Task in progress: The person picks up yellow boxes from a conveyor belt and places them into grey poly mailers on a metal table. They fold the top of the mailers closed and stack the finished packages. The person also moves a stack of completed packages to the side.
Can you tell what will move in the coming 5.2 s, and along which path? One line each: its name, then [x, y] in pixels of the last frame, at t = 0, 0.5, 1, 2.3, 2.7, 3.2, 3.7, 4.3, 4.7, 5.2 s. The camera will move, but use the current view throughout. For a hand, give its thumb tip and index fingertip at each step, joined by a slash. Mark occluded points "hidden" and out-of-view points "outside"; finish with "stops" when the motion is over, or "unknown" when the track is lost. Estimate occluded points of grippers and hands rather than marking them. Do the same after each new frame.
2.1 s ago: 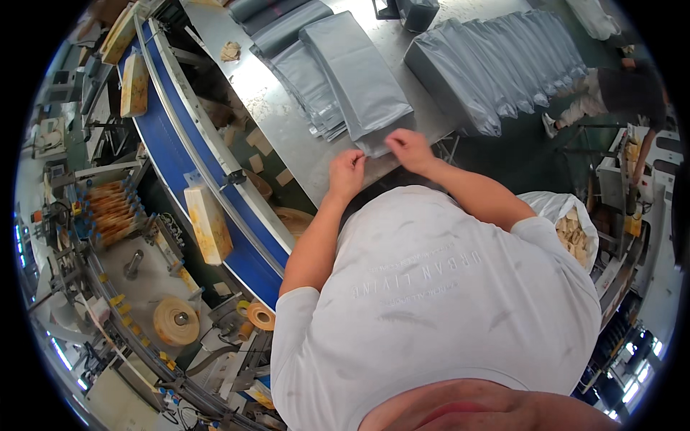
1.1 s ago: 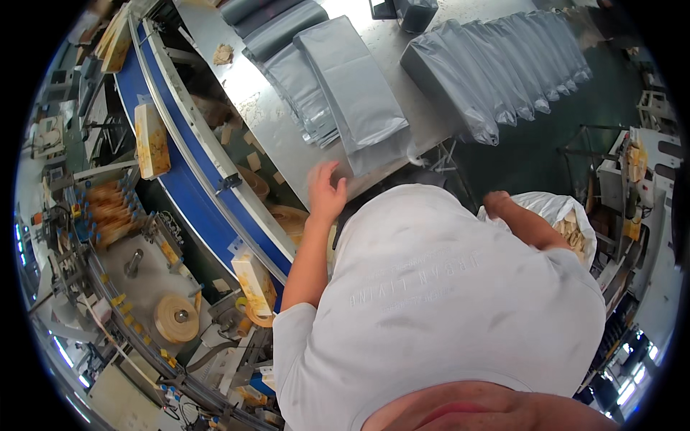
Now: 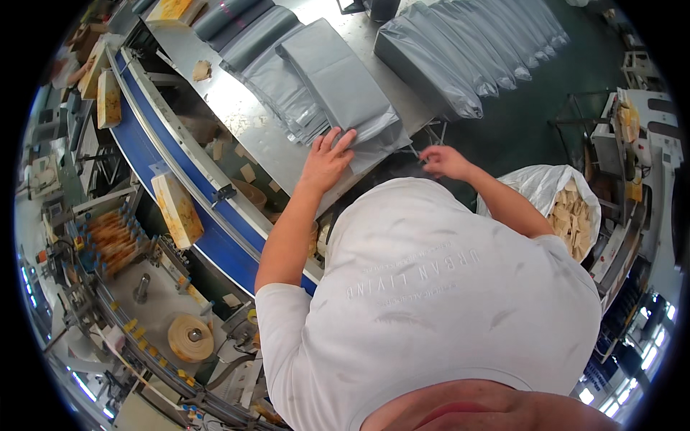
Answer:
filled grey poly mailer: [339, 84] [338, 83] [344, 77] [351, 65] [345, 68] [349, 59] [403, 81] [392, 94] [382, 94] [372, 100]
stack of filled grey mailers: [453, 54] [453, 54] [453, 54] [453, 54] [453, 54] [453, 54] [453, 54] [450, 56] [441, 53] [434, 44]
thin adhesive liner strip: [414, 152] [397, 157] [426, 155] hidden hidden hidden hidden hidden hidden hidden
left hand: [343, 159]/[346, 156] [343, 161]/[343, 158] [341, 158]/[340, 157] [324, 118]/[322, 119] [326, 115]/[322, 117] [340, 106]/[341, 110] [396, 120]/[381, 102] [398, 113]/[378, 98] [388, 108]/[372, 99] [359, 127]/[352, 121]
right hand: [427, 169]/[423, 160] [406, 162]/[410, 166] [448, 168]/[450, 166] [401, 103]/[397, 107] [387, 100]/[386, 105] [371, 97]/[383, 93] [430, 124]/[438, 104] [514, 57]/[526, 59] [498, 46]/[496, 44] [514, 36]/[505, 30]

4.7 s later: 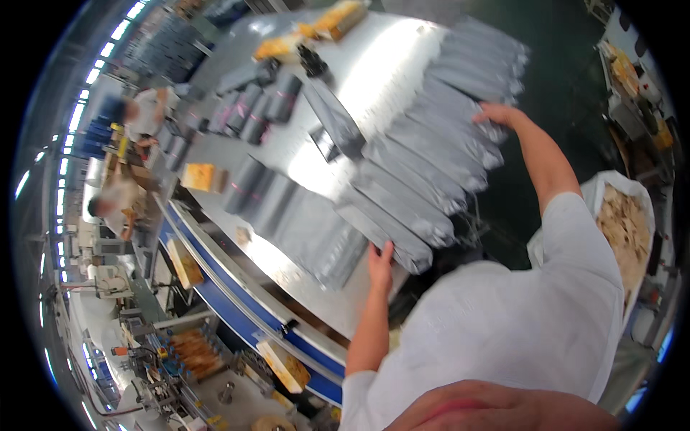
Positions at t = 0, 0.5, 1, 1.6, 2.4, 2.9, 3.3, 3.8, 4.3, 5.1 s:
filled grey poly mailer: [383, 230] [371, 243] [470, 82] [456, 107] [455, 101] [456, 106] stops
stack of filled grey mailers: [431, 154] [419, 154] [494, 30] [491, 52] [494, 46] [491, 54] stops
yellow floral box: hidden hidden hidden hidden hidden hidden outside outside [332, 405] [261, 339]
left hand: [391, 241]/[380, 232] [374, 261]/[370, 253] [471, 112]/[450, 113] [466, 126]/[445, 129] [466, 119]/[433, 130] [467, 270]/[462, 273] [457, 301]/[452, 303] [453, 340]/[453, 344] [351, 392]/[333, 399] [284, 323]/[269, 316]
right hand: [475, 120]/[476, 114] [477, 109]/[469, 104] [524, 5]/[516, 8] [515, 30]/[511, 35] [520, 26]/[509, 34] [514, 185]/[517, 190] [494, 212]/[492, 210] [367, 248]/[349, 246] [371, 243]/[344, 236] [345, 281]/[330, 253]

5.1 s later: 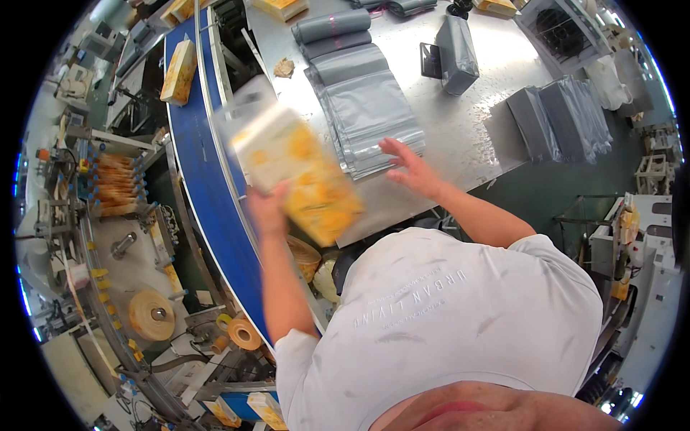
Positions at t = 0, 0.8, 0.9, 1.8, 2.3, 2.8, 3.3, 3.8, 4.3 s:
yellow floral box: [296, 175] [406, 174] [405, 173] [390, 174] [393, 178] hidden hidden hidden hidden
grey poly mailer: [372, 119] [365, 100] [367, 95] [359, 94] [369, 131] [372, 121] [375, 124] [375, 127] [371, 115]
left hand: [288, 184]/[268, 168] [376, 151]/[369, 134] [386, 142]/[371, 128] [352, 144]/[349, 141] [366, 199]/[362, 199] [371, 208]/[368, 209] [373, 202]/[375, 199] [365, 202]/[371, 192] [364, 180]/[363, 180]
right hand: [388, 174]/[388, 141] [407, 138]/[391, 120] [409, 138]/[392, 117] [407, 141]/[408, 139] [428, 192]/[427, 194] [383, 200]/[378, 190] [385, 203]/[385, 199] [487, 226]/[484, 223] [422, 158]/[417, 157]

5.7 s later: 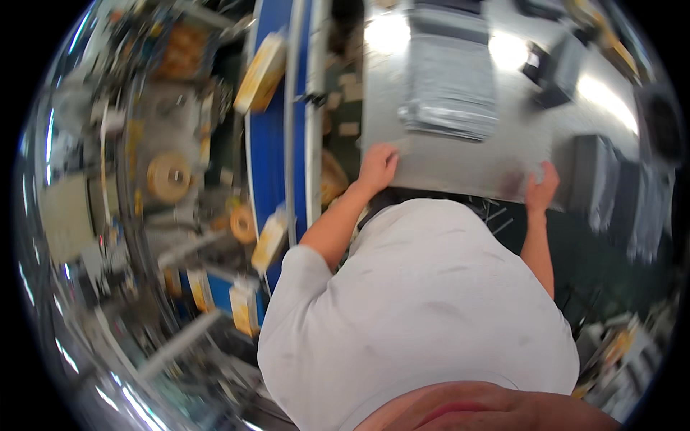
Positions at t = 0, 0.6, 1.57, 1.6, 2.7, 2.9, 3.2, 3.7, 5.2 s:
yellow floral box: [271, 239] [267, 183] [450, 145] [450, 145] [448, 152] [448, 152] hidden hidden hidden
grey poly mailer: [451, 92] [451, 92] [451, 92] [451, 92] [454, 75] [454, 129] [456, 97] [455, 87] [459, 77]
left hand: [393, 161]/[393, 155] [272, 198]/[257, 189] [436, 99]/[414, 75] [434, 100]/[414, 74] [429, 107]/[422, 106] [413, 172]/[410, 168] [414, 155]/[410, 153] [412, 158]/[413, 155] [414, 109]/[408, 120]
right hand: [535, 176]/[544, 165] [485, 176]/[488, 162] [471, 135]/[475, 118] [471, 132]/[474, 114] [479, 126]/[479, 126] [469, 192]/[470, 191] [472, 185]/[475, 185] [419, 163]/[420, 155] [483, 129]/[479, 131]

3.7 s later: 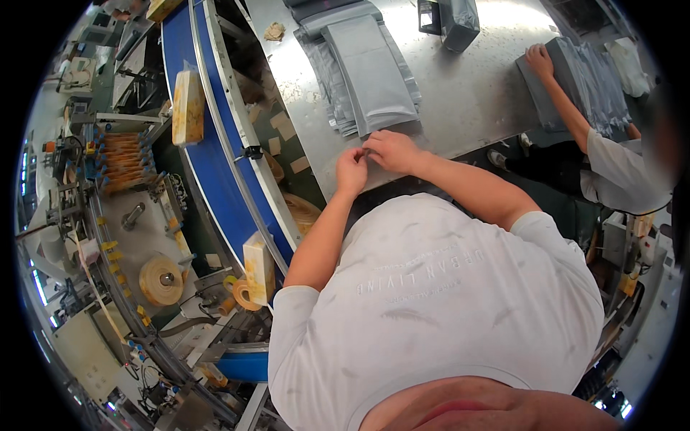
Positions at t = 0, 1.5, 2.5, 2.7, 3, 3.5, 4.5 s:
grey poly mailer: [371, 73] [371, 63] [519, 94] [519, 93] [525, 85] stops
sealed grey mailer package: [458, 20] [458, 20] [458, 20] [458, 20] [458, 20] [454, 2] [450, 3]
left hand: [365, 156]/[365, 153] [345, 111]/[345, 123] [351, 164]/[352, 162] [337, 167]/[337, 165] [342, 181]/[343, 178] [348, 191]/[346, 188] [276, 256]/[263, 253]
right hand: [372, 157]/[369, 149] [415, 98]/[412, 102] [544, 137]/[548, 118] [535, 130]/[547, 118] [530, 102]/[546, 91] [454, 28]/[467, 16] [467, 145]/[465, 123]

